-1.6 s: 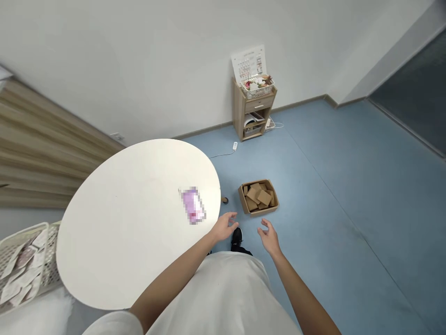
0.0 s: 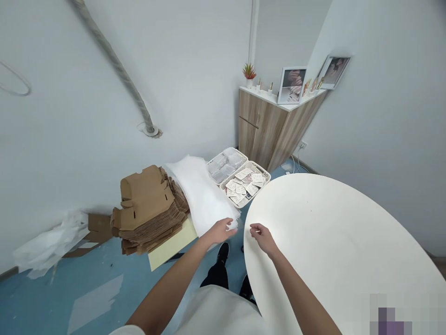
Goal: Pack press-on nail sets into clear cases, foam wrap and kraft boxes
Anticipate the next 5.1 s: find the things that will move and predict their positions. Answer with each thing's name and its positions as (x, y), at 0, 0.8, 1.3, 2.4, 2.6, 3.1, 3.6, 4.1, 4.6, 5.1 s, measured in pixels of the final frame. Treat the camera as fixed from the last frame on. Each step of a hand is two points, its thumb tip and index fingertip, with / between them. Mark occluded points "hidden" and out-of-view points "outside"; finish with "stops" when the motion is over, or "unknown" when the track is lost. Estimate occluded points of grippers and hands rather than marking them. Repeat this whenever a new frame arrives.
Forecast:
card of pink press-on nails: hidden (241, 191) (239, 190) (255, 217) (269, 229) (302, 289) (306, 286) (316, 292) (324, 306) (327, 307)
left hand: (237, 230)/(234, 221) (237, 196)/(239, 194) (235, 194)/(238, 194) (247, 215)/(245, 218) (259, 231)/(256, 234) (297, 279)/(295, 276) (299, 276)/(295, 276) (308, 283)/(306, 281) (320, 296)/(314, 295) (321, 320)/(330, 288)
right hand: (253, 229)/(250, 227) (242, 195)/(245, 193) (241, 196)/(241, 194) (263, 218)/(269, 216) (275, 242)/(280, 237) (317, 295)/(314, 283) (324, 303)/(323, 290) (329, 309)/(322, 302) (333, 333)/(342, 308) (334, 333)/(344, 305)

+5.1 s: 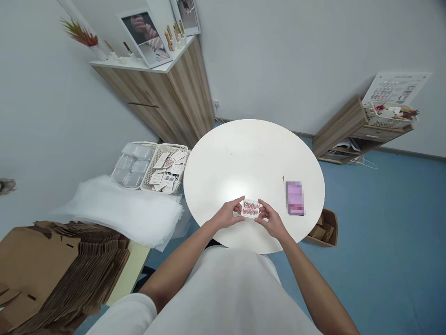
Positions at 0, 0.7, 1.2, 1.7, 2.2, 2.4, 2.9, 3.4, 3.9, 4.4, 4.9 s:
card of pink press-on nails: (250, 209) (203, 191) (196, 186) (195, 185) (196, 179) stops
left hand: (245, 220)/(246, 197) (198, 197)/(199, 186) (193, 193)/(193, 184) (192, 195)/(190, 184) (192, 192)/(190, 181) (192, 192)/(190, 181) (189, 193)/(189, 184) (176, 220)/(180, 214) (132, 236)/(135, 228) (122, 200)/(122, 194) (133, 175)/(131, 170)
right hand: (256, 220)/(258, 200) (208, 197)/(209, 183) (201, 192)/(203, 180) (198, 193)/(205, 182) (196, 188)/(203, 179) (196, 188)/(203, 178) (201, 189)/(206, 182) (202, 201)/(204, 199) (157, 206)/(162, 202) (143, 189)/(147, 183) (143, 172)/(148, 163)

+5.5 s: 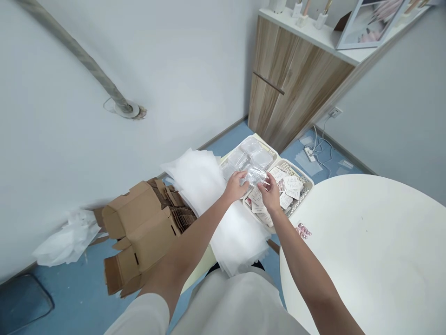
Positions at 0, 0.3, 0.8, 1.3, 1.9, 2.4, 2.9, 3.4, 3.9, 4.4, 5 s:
clear hinged plastic case: (255, 177) (265, 213) (315, 311) outside outside outside outside outside outside (354, 328) (361, 331)
left hand: (247, 182)/(248, 173) (255, 216)/(255, 208) (312, 308)/(310, 289) outside outside outside outside outside outside/(353, 329) outside/(341, 329) outside/(345, 325)
right hand: (260, 184)/(267, 173) (274, 225)/(280, 211) outside/(328, 328) outside outside outside outside outside outside outside outside

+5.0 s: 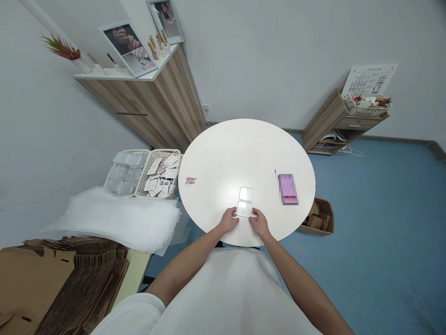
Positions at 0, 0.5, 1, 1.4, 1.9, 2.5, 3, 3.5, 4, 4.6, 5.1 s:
card of pink press-on nails: (190, 181) (190, 181) (190, 181) (192, 182) (192, 183) (207, 191) (242, 208) (244, 213) (244, 209) (244, 209) (240, 205)
left hand: (238, 220)/(238, 209) (212, 211)/(212, 203) (182, 188)/(184, 180) (186, 188)/(190, 178) (185, 188)/(190, 178) (203, 199)/(205, 183) (237, 218)/(237, 199) (239, 220)/(241, 205) (239, 217)/(241, 202) (239, 215)/(240, 207) (233, 207)/(234, 200)
right hand: (251, 218)/(252, 209) (236, 210)/(236, 203) (200, 192)/(200, 184) (197, 187)/(199, 177) (197, 188)/(196, 178) (214, 199)/(214, 184) (249, 217)/(249, 202) (250, 221)/(251, 208) (250, 218)/(250, 205) (251, 216)/(253, 206) (249, 210)/(250, 202)

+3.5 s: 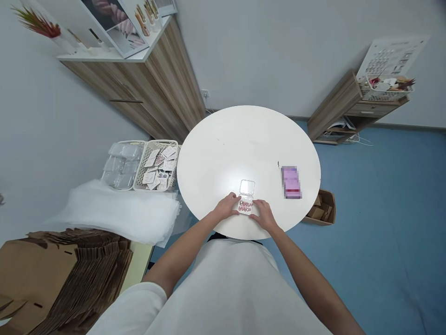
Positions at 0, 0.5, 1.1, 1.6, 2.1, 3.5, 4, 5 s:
card of pink press-on nails: (245, 207) (245, 203) (245, 202) (241, 200) (241, 203) (245, 203) (249, 201) (248, 198)
left hand: (239, 214)/(242, 199) (239, 211)/(242, 196) (240, 209)/(241, 200) (234, 201)/(235, 194) (233, 203)/(233, 197) (238, 203)/(237, 195) (245, 203)/(245, 203) (242, 204)/(240, 197)
right hand: (251, 215)/(252, 202) (251, 211)/(252, 199) (252, 209)/(254, 199) (250, 205)/(251, 196) (254, 197)/(250, 196) (253, 201)/(255, 188) (258, 203)/(255, 205) (256, 202)/(254, 201)

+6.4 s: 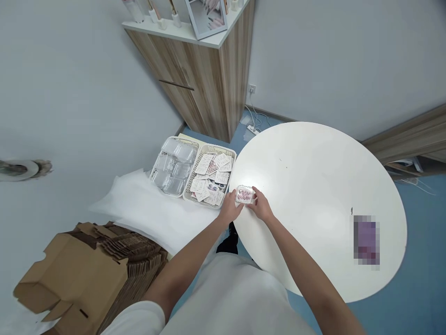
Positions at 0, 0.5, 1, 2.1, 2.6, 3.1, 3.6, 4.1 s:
white foam wrap sheet: (157, 208) (157, 208) (157, 208) (157, 208) (157, 208) (165, 216) (155, 225) (191, 230)
left hand: (244, 205)/(237, 190) (243, 204)/(237, 190) (246, 213)/(239, 197) (197, 246)/(187, 232) (190, 247)/(180, 233) (188, 242)/(181, 232) (170, 239)/(171, 230) (182, 240)/(178, 232)
right hand: (249, 205)/(252, 188) (245, 198)/(250, 182) (249, 207)/(255, 190) (193, 236)/(186, 226) (192, 228)/(189, 218) (190, 228)/(192, 229) (180, 244)/(185, 239) (206, 233)/(212, 214)

